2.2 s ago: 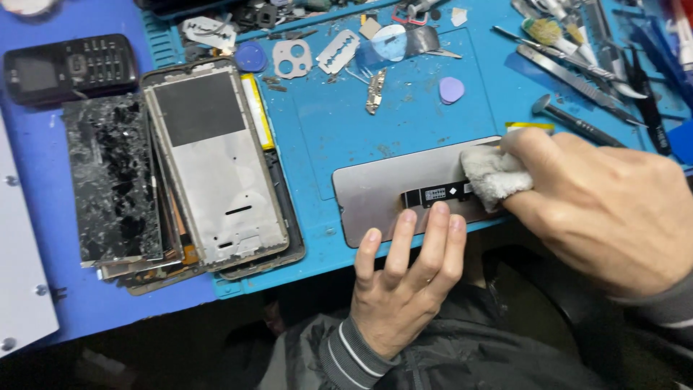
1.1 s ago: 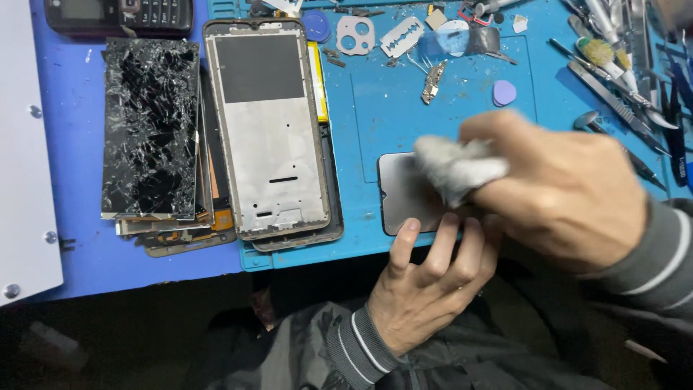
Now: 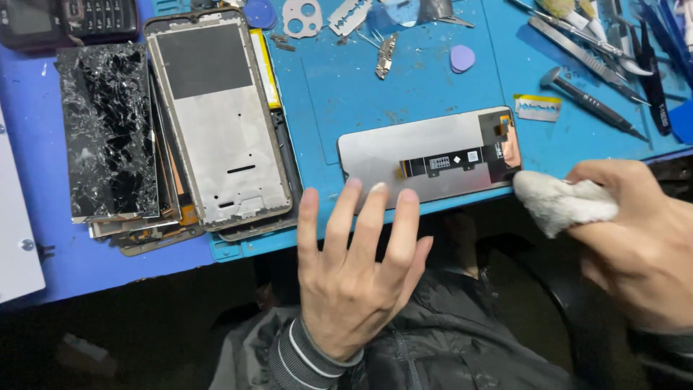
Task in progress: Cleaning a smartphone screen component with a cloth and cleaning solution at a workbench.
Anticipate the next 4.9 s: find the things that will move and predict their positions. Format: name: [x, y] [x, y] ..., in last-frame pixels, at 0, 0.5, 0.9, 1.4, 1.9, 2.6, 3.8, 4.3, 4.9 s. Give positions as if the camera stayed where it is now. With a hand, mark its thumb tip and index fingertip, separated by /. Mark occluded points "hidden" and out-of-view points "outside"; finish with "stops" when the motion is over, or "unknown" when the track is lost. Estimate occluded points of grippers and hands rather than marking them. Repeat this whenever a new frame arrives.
white cleaning cloth: [561, 203] [460, 209] [573, 207] [517, 213] [502, 177] [474, 185] [496, 187] [500, 210] [555, 219]
silver-backed phone screen with flex cable: [430, 159] [450, 155] [452, 157] [453, 161] [445, 157] [436, 164] stops
left hand: [419, 234]/[412, 198] [419, 239]/[420, 188] [438, 242]/[431, 183] [576, 297]/[532, 130] [517, 259]/[477, 147] [409, 246]/[372, 185] [431, 252]/[432, 193] [482, 264]/[423, 164] [533, 204]/[552, 122]
right hand: [591, 251]/[553, 206] [480, 239]/[467, 220] [593, 235]/[571, 207] [520, 233]/[517, 219] [508, 201]/[512, 183] [493, 204]/[503, 209] [502, 212]/[507, 214] [509, 238]/[509, 224] [542, 239]/[537, 231]

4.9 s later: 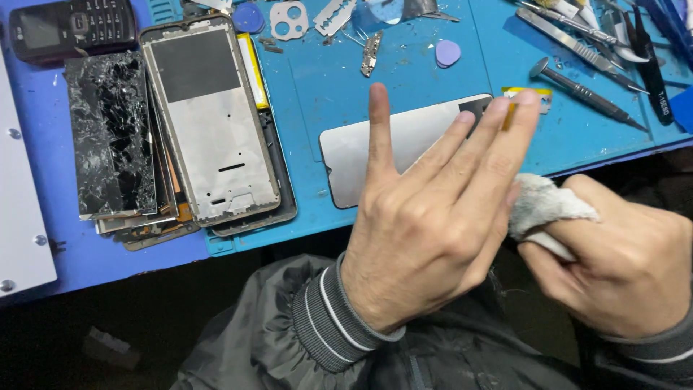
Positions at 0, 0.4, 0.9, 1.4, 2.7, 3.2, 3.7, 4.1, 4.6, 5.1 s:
white cleaning cloth: [547, 206] [620, 177] [589, 143] [603, 170] [512, 196] [507, 190] [502, 183] [504, 188] [492, 178] [500, 193]
silver-backed phone screen with flex cable: [409, 149] [400, 153] [408, 156] [432, 155] [419, 155] [415, 160] [413, 159] [419, 156] [418, 156] [425, 149]
left hand: [513, 189]/[522, 103] [530, 171]/[584, 122] [500, 214]/[501, 177] [458, 220]/[459, 204] [452, 223]/[453, 179] [453, 219]/[446, 209] [458, 229]/[449, 197] [462, 238]/[452, 196] [459, 244]/[452, 193] [440, 244]/[445, 185]
right hand: [535, 228]/[529, 219] [559, 179]/[580, 153] [539, 134]/[575, 149] [592, 117]/[582, 122] [514, 222]/[507, 198] [517, 213]/[495, 187] [520, 214]/[497, 187] [514, 213]/[497, 188] [512, 213]/[489, 184] [516, 223]/[486, 191]

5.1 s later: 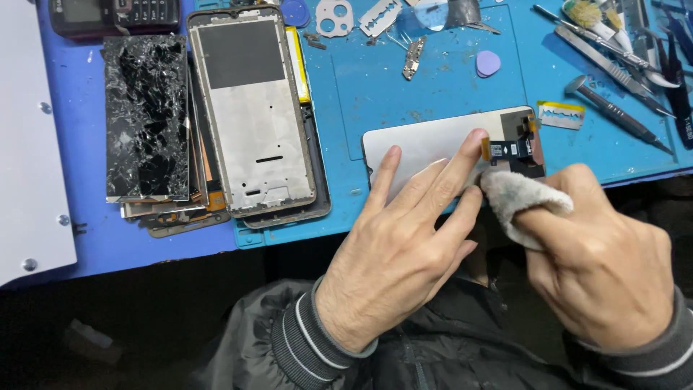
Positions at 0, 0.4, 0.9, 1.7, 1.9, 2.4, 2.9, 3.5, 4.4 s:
white cleaning cloth: [520, 202] [491, 190] [472, 203] [460, 210] [464, 211] [464, 213] [470, 216] [473, 208] [433, 286]
silver-backed phone screen with flex cable: [452, 155] [441, 153] [423, 162] [446, 156] [448, 155] [446, 159] [449, 163] [447, 165] [452, 163]
left hand: [462, 249]/[472, 190] [458, 250]/[465, 186] [450, 250]/[449, 200] [378, 242]/[377, 211] [376, 244]/[378, 209] [377, 243]/[378, 211] [378, 246]/[381, 214] [380, 247]/[379, 216] [380, 253]/[374, 247]
right hand: [535, 232]/[506, 200] [508, 221]/[489, 192] [493, 231]/[469, 198] [481, 239]/[458, 215] [487, 235]/[464, 217] [497, 231]/[466, 210] [507, 248]/[464, 218] [489, 244]/[464, 216] [461, 293]/[447, 274]

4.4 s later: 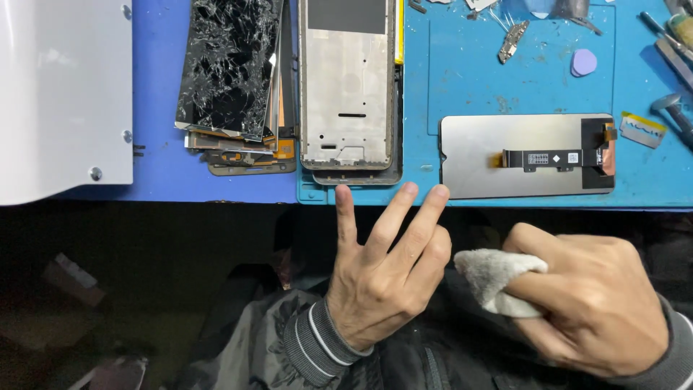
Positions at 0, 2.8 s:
white cleaning cloth: [496, 278] outside
left hand: [444, 236]/[441, 228] outside
right hand: [513, 291]/[504, 270] outside

